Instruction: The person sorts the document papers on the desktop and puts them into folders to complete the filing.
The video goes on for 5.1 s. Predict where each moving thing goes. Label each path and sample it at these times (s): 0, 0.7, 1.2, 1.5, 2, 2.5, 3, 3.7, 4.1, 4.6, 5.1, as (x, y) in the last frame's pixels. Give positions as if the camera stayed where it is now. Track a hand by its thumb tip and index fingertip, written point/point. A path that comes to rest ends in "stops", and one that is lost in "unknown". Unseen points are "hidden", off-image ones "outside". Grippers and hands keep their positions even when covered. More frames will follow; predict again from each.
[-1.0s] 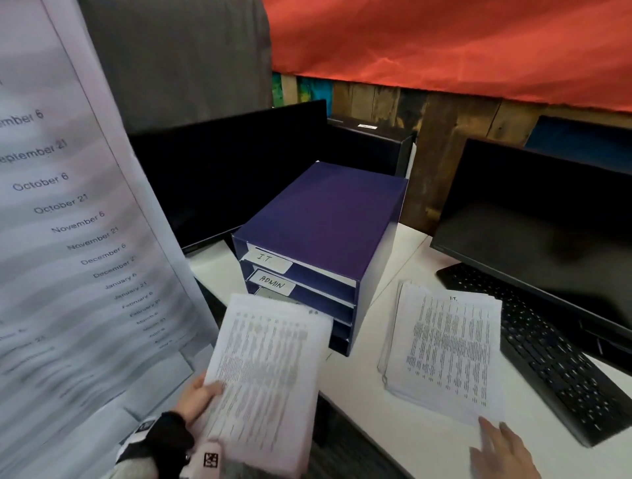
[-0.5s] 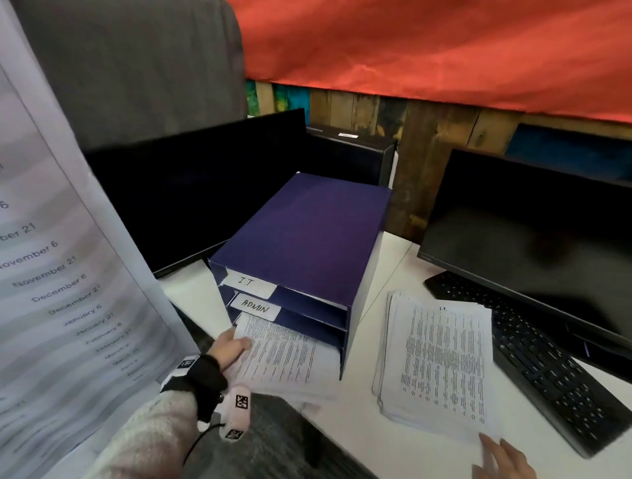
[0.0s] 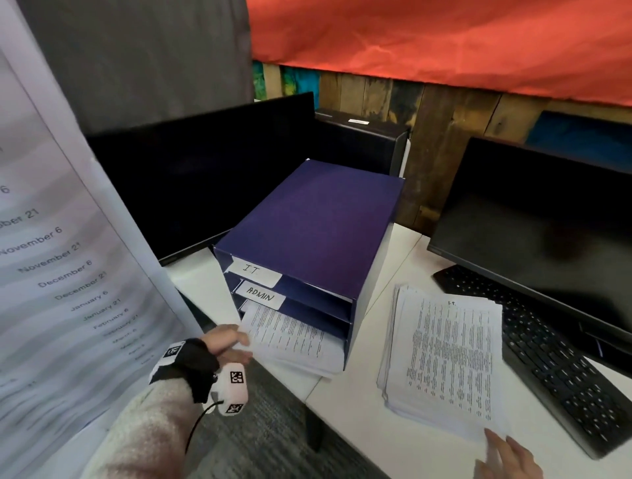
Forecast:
stack of printed papers marked I.T.: (445, 356) (445, 356) (445, 356) (435, 361) (463, 349) (468, 321) (464, 321) (456, 323) (463, 310) (458, 314) (449, 316)
left hand: (250, 344)/(253, 340) (277, 320)/(281, 319) (399, 352)/(379, 334) (401, 358)/(375, 346) (406, 337)/(398, 317) (433, 312)/(412, 287) (425, 288)/(417, 272) (428, 297)/(415, 282) (424, 298)/(420, 281) (438, 277)/(412, 258) (422, 239)/(408, 252)
right hand: (486, 457)/(487, 429) (467, 469)/(479, 447) (504, 396)/(514, 401) (482, 396)/(483, 396) (502, 368)/(507, 367) (494, 334)/(504, 318) (515, 319)/(512, 309) (525, 336)/(532, 288) (513, 320)/(515, 308) (516, 323)/(531, 309) (502, 314)/(508, 303)

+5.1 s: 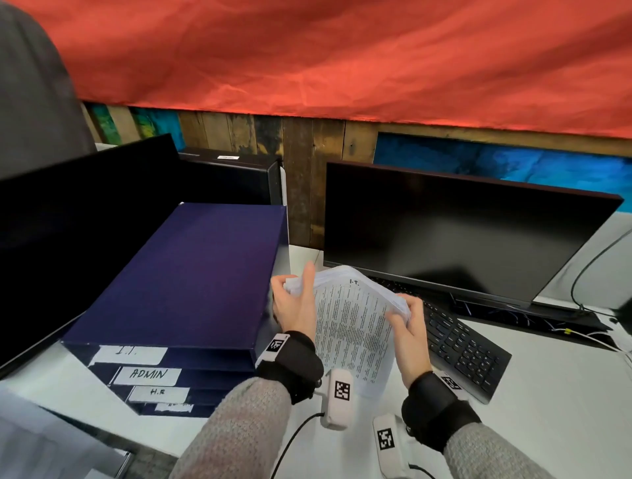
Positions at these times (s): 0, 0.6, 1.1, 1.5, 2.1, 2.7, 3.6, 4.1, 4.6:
stack of printed papers marked I.T.: (350, 328) (367, 335) (373, 340) (365, 339) (313, 446) (150, 468) (179, 362) (183, 353) hidden
left hand: (306, 264)/(298, 279) (334, 307)/(307, 283) (327, 354)/(316, 337) (314, 359)/(306, 343) outside/(243, 444) outside (96, 382)/(108, 387) (153, 353)/(160, 329) (150, 354)/(159, 329)
right hand: (388, 313)/(390, 302) (409, 313)/(411, 294) (394, 343)/(408, 324) (398, 345)/(396, 326) (386, 396)/(377, 392) (401, 427)/(398, 421) (211, 388)/(199, 386) (198, 358)/(189, 350) (198, 358)/(198, 347)

